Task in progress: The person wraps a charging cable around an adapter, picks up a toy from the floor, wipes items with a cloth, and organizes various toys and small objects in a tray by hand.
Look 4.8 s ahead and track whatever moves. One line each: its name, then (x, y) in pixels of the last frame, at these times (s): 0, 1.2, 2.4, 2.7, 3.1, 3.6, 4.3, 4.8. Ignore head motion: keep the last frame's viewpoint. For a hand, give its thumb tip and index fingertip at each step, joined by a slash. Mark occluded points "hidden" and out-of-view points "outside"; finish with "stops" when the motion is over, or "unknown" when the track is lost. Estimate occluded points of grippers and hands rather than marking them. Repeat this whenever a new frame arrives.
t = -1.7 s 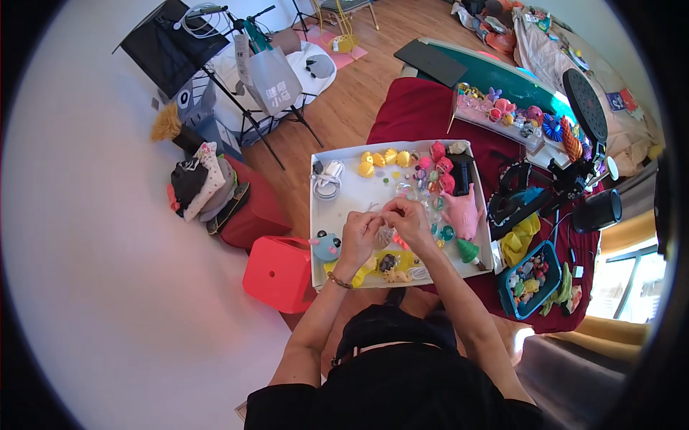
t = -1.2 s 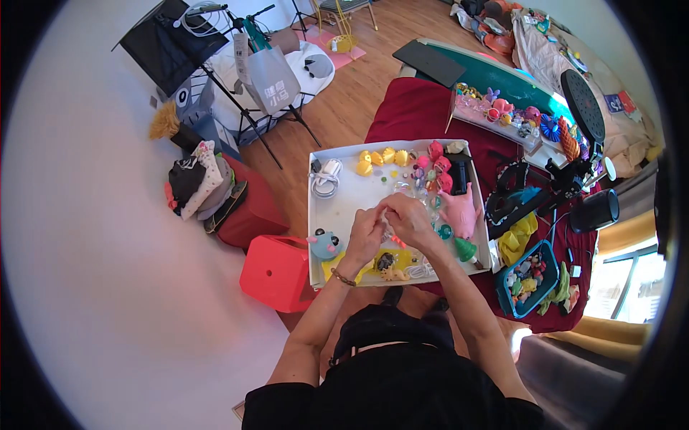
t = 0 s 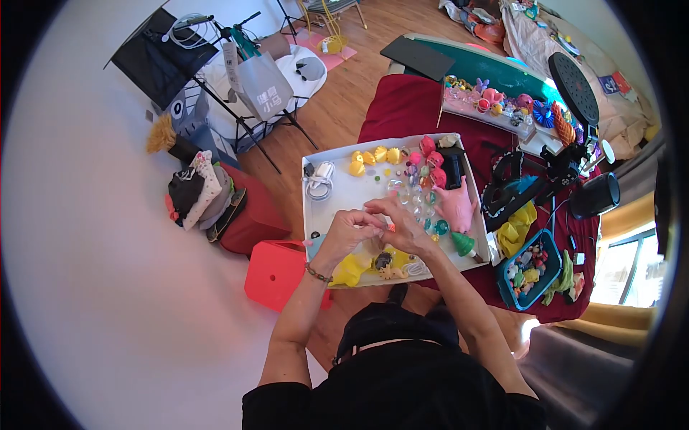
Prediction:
clear plastic bag: (376, 228) (383, 233) (384, 234) (388, 236) (383, 240) (396, 237) (425, 242) (482, 218)
left hand: (378, 230)/(382, 225) (376, 218)/(378, 211) (392, 232)/(396, 225) (389, 228)/(392, 221) (386, 231)/(387, 229) (390, 226)/(393, 222) (423, 236)/(423, 235) (433, 296)/(436, 290)
right hand: (379, 231)/(371, 204) (388, 210)/(382, 213) (403, 232)/(398, 221) (401, 230)/(405, 227) (399, 241)/(399, 237) (395, 226)/(389, 219) (438, 247)/(438, 234) (501, 219)/(498, 209)

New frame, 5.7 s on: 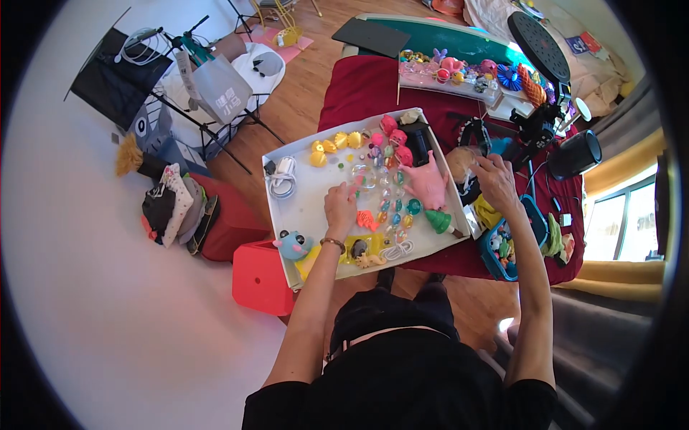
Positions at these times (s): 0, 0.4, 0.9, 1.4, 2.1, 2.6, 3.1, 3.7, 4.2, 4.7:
clear round plastic container: (363, 176) (363, 176) (363, 173) (379, 186) hidden hidden hidden hidden hidden hidden
small pink and green toy: (357, 181) (357, 181) (357, 181) (357, 181) (357, 181) (357, 181) (361, 180) (373, 173) stops
small pink and green toy: (355, 193) (370, 196) stops
left hand: (352, 196)/(348, 184) (363, 196)/(358, 193) (357, 179)/(355, 186) (366, 192)/(361, 189) (433, 235)/(431, 215) (410, 226)/(411, 215) (356, 186)/(359, 172) (372, 177)/(372, 171) (369, 177)/(373, 167) (369, 199)/(369, 188)
right hand: (485, 179)/(476, 168) (498, 209)/(495, 195) (498, 218)/(497, 207) (487, 230)/(487, 216) (462, 220)/(469, 201) (468, 217)/(474, 202) (462, 241)/(463, 232) (471, 248)/(474, 240) stops

